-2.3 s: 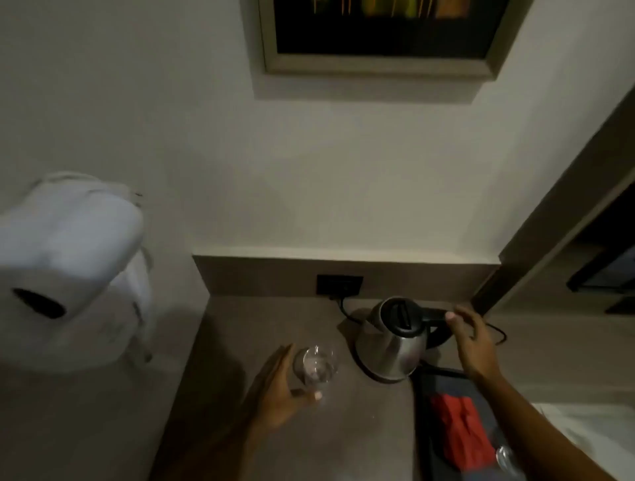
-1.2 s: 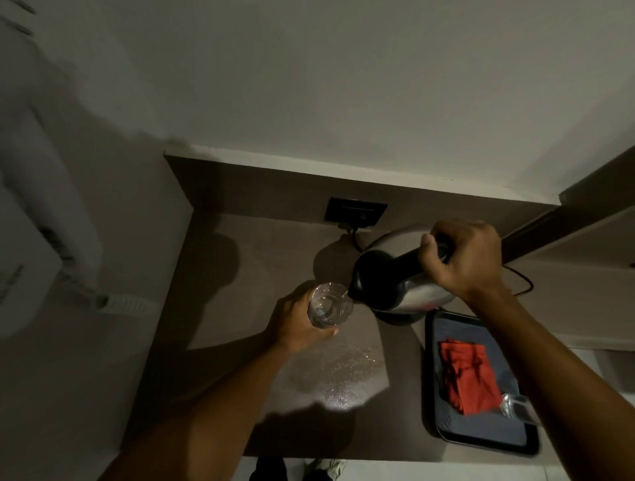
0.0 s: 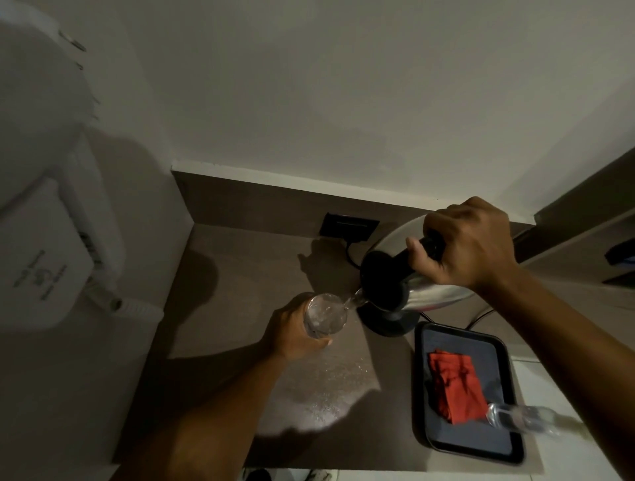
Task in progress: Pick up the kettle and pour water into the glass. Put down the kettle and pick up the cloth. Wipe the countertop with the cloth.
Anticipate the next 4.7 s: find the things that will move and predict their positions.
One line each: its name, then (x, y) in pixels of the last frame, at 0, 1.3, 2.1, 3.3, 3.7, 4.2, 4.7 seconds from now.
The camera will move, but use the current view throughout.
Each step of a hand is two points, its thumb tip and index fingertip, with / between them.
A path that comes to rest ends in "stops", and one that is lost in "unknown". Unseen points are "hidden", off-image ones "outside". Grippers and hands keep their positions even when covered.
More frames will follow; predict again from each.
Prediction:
steel electric kettle with black handle: (412, 270) (404, 292) stops
red cloth: (457, 387) (457, 387) (457, 387) (379, 358) (270, 384) (342, 360) (373, 365)
left hand: (334, 340)/(319, 298) (334, 343)/(319, 297) (337, 343)/(321, 297) (265, 362)/(253, 331) (248, 359)/(251, 336) (231, 364)/(233, 343) (235, 367)/(233, 343)
right hand: (410, 229)/(436, 244) (464, 246)/(457, 269) (481, 260)/(458, 266) (380, 386)/(391, 355) (255, 411)/(274, 382) (329, 379)/(342, 353) (372, 385)/(380, 358)

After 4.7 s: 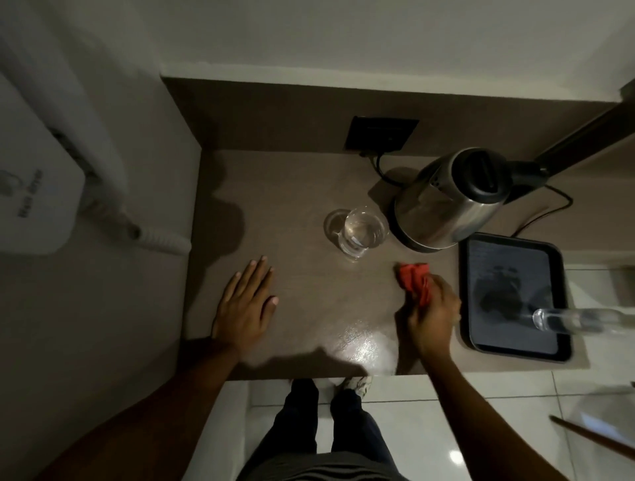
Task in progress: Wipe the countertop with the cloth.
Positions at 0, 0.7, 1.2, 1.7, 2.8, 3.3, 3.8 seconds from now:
red cloth: (416, 282) (346, 337) (387, 335) (377, 283) (289, 318) (333, 297) (378, 287)
right hand: (415, 301)/(422, 274) (340, 358)/(333, 331) (370, 368)/(379, 335) (375, 307)/(375, 276) (300, 338)/(287, 310) (339, 317)/(322, 299) (382, 306)/(369, 285)

